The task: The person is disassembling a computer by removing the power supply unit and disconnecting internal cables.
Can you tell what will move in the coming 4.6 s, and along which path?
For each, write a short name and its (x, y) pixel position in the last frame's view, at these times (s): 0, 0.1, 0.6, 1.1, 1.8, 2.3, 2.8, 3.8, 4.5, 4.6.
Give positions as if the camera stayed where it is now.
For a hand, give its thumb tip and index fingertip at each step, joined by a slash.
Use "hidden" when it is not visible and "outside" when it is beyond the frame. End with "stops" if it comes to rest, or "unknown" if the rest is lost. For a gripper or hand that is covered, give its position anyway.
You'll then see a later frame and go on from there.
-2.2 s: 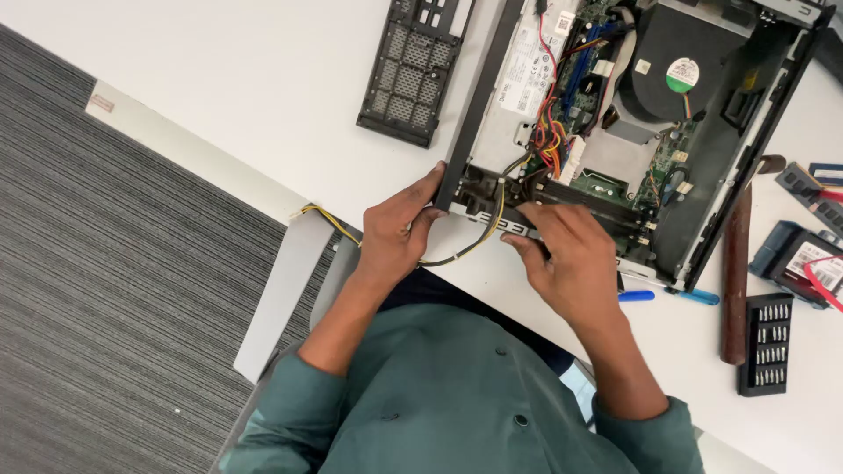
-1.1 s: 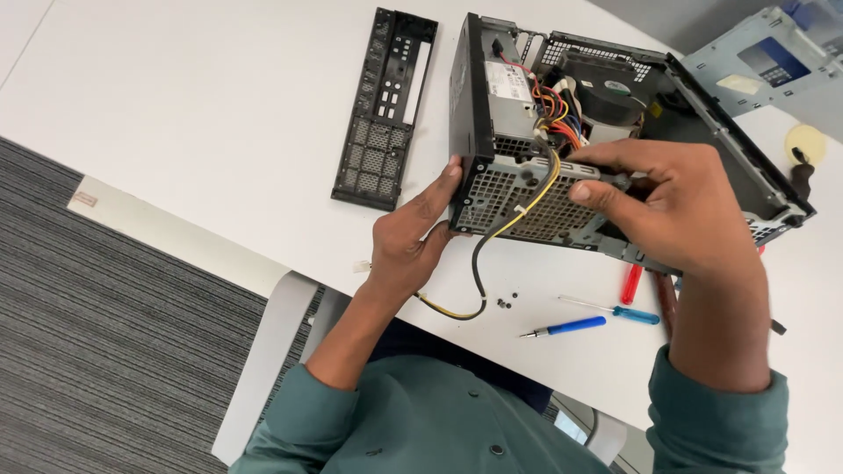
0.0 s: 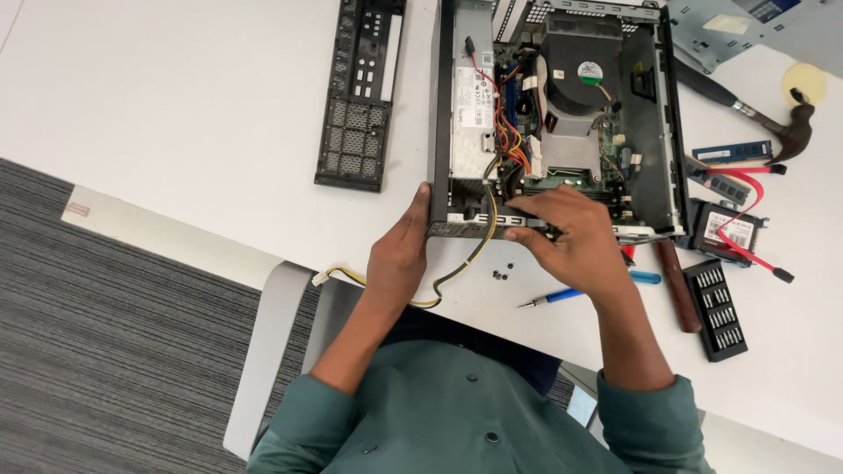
black desktop computer case: (556, 116) (554, 118) (552, 128) (539, 138) stops
multicolored power cable bundle with white connector: (522, 151) (522, 151) (522, 151) (522, 151) (528, 155) (535, 149) (520, 151) (518, 163) (511, 173) (518, 173)
left hand: (414, 229)/(426, 185) (414, 237)/(424, 186) (416, 205)/(420, 169) (509, 209)/(505, 150) (498, 121)/(479, 112) (477, 132)/(476, 109) (472, 197)/(479, 124) (518, 179)/(495, 163) (504, 179)/(494, 169) (502, 175)/(498, 168)
right hand: (504, 236)/(512, 204) (501, 240)/(510, 208) (493, 254)/(502, 223) (554, 213)/(557, 190) (500, 205)/(509, 176) (506, 206)/(520, 168) (494, 213)/(503, 165) (516, 206)/(514, 187) (517, 210)/(536, 205) (515, 211)/(534, 206)

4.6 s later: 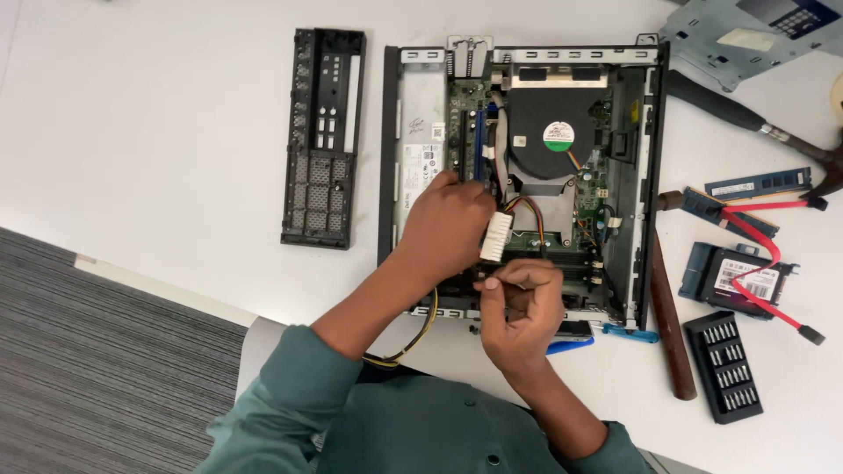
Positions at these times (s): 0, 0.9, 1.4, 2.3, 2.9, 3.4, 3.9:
black desktop computer case: (522, 184) (528, 183) (528, 181) (541, 180) (541, 176) (543, 170) (536, 170)
multicolored power cable bundle with white connector: (498, 230) (550, 209) stops
left hand: (483, 228)/(477, 221) (413, 238)/(411, 213) (443, 262)/(402, 208) (430, 285)/(397, 202) (421, 281)/(400, 196) stops
right hand: (491, 279)/(511, 276) (419, 180)/(472, 204) (445, 166)/(476, 205) (450, 163)/(470, 192) (448, 158)/(470, 189) stops

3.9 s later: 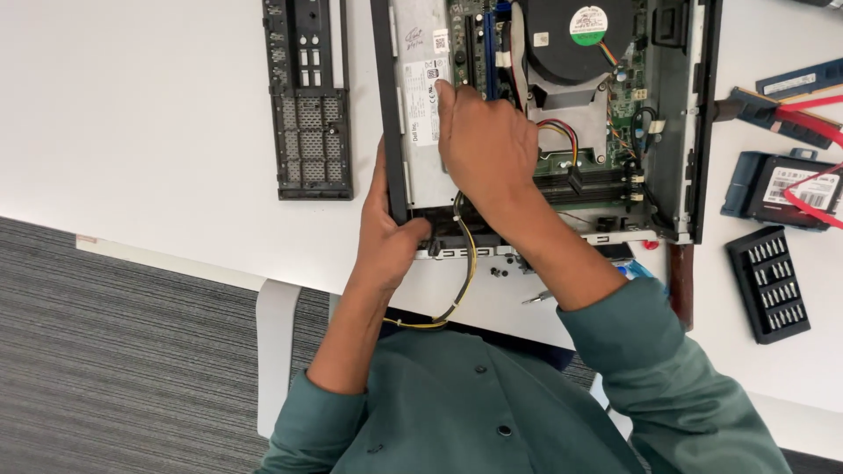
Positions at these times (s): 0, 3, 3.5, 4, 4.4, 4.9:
black desktop computer case: (543, 95) hidden outside (787, 12) outside outside
left hand: (423, 228)/(395, 131) outside (489, 74)/outside (487, 86)/outside (477, 77)/outside (478, 67)/outside

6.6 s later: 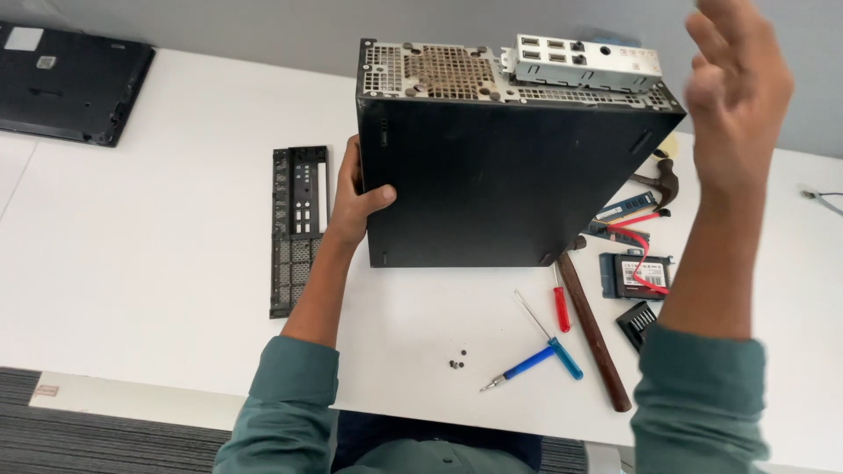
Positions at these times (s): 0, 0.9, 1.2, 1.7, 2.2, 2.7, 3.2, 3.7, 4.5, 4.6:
black desktop computer case: (507, 158) (464, 216) (458, 233) (455, 242) (457, 233) (444, 237) (465, 243) (462, 245) (451, 246) (452, 247)
red-handled screwdriver: (560, 292) (560, 292) (560, 292) (560, 292) (560, 292) (560, 292) hidden hidden (383, 308) (373, 306)
left hand: (395, 191)/(382, 140) (369, 189)/(387, 197) (373, 197)/(377, 212) (372, 210)/(375, 221) (374, 209)/(378, 212) (379, 311)/(365, 280) (381, 335)/(361, 291) (376, 332)/(357, 298) stops
right hand: (621, 126)/(656, 49) (561, 181)/(559, 193) (549, 201)/(533, 213) (541, 212)/(525, 224) (539, 212)/(524, 220) (604, 321)/(609, 313) (583, 315)/(588, 306) (593, 323)/(589, 317) (393, 320)/(393, 308) (388, 318)/(390, 313)

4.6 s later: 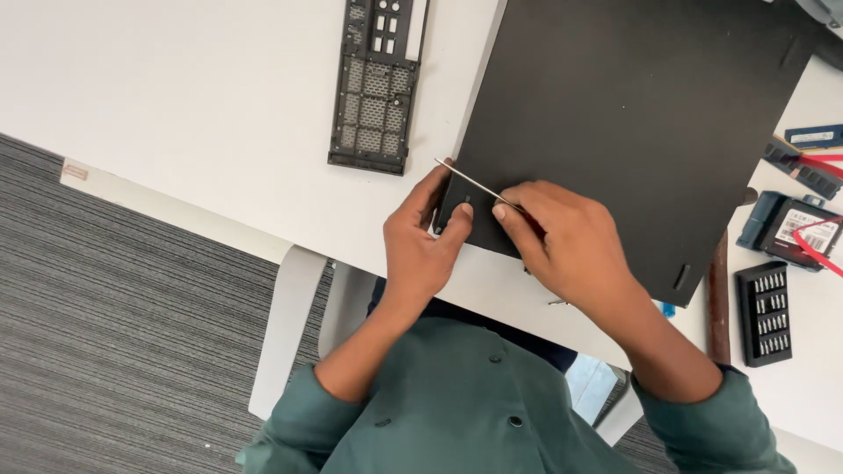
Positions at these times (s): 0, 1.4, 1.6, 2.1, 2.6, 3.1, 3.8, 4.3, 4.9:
red-handled screwdriver: (501, 198) (520, 218) (506, 228) (501, 229) (507, 232) (583, 222) (550, 247) (550, 240) (535, 248)
left hand: (468, 208)/(450, 165) (470, 238)/(457, 175) (469, 237)/(454, 174) (475, 237)/(457, 173) (473, 232)/(453, 172) (478, 248)/(460, 181) (478, 224)/(461, 182) (471, 217)/(468, 208) (473, 215)/(469, 203)
right hand: (501, 209)/(503, 200) (535, 222)/(562, 243) (534, 234)/(519, 229) (501, 235)/(518, 231) (504, 236)/(521, 235) (526, 247)/(512, 221) (518, 232)/(507, 228) (518, 230)/(508, 224) (509, 233)/(510, 231)

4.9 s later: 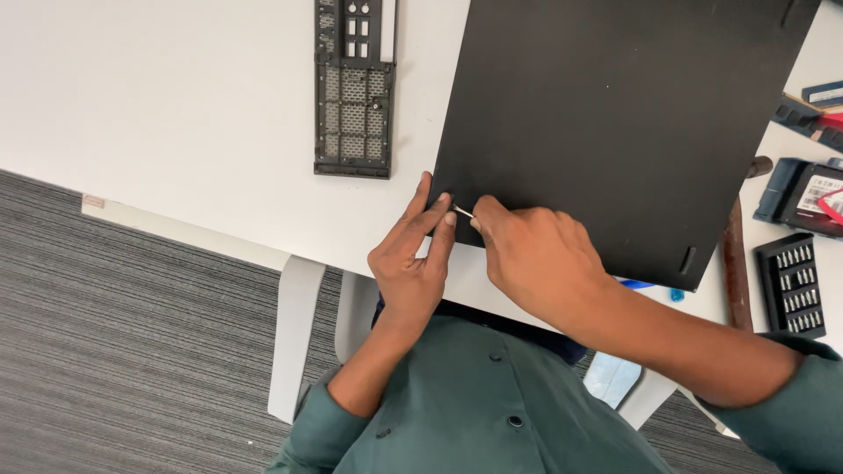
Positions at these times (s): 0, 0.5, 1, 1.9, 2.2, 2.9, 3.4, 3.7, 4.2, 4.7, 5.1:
red-handled screwdriver: (520, 242) (529, 248) (524, 245) (542, 203) (537, 195) (549, 237) (526, 253) (524, 252) (517, 244) (516, 209) (532, 166)
left hand: (451, 215)/(446, 202) (447, 212)/(444, 199) (442, 209)/(437, 193) (430, 222)/(424, 187) (431, 228)/(423, 191) (450, 232)/(438, 190) (449, 229)/(439, 190) (445, 214)/(441, 189) (436, 209)/(436, 188) (443, 206)/(422, 162) (459, 222)/(432, 163)
right hand: (488, 231)/(491, 228) (484, 234)/(489, 229) (490, 238)/(487, 230) (491, 219)/(483, 210) (486, 219)/(478, 213) (498, 231)/(498, 230) (479, 235)/(483, 234) (479, 232)/(483, 233) (479, 220)/(491, 224) (501, 217)/(510, 222) (534, 145)/(532, 197)

